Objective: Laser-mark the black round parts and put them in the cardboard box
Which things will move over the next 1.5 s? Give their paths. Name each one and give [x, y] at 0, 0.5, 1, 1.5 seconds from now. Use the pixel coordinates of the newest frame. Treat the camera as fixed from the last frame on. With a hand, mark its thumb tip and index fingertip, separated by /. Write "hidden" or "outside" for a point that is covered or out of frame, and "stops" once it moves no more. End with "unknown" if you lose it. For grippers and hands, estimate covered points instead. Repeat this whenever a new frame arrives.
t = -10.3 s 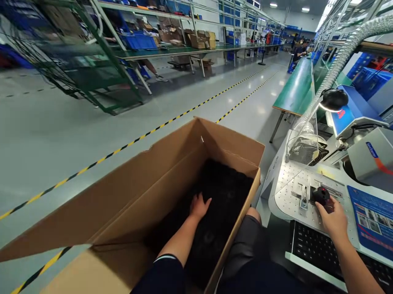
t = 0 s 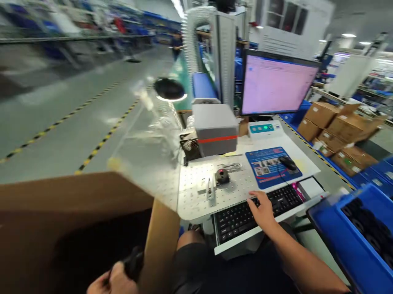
right hand: [251, 200]/[250, 195] [228, 186]/[228, 180] [249, 200]/[246, 191] [257, 234]/[247, 219]

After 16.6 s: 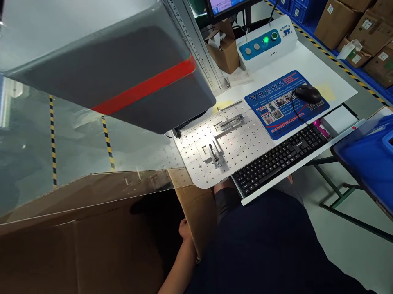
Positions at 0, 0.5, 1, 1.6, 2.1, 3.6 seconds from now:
black round part: hidden hidden [177, 273] outside [193, 234] [186, 237]
black round part: hidden hidden [177, 245] [250, 249] [222, 148] [220, 144]

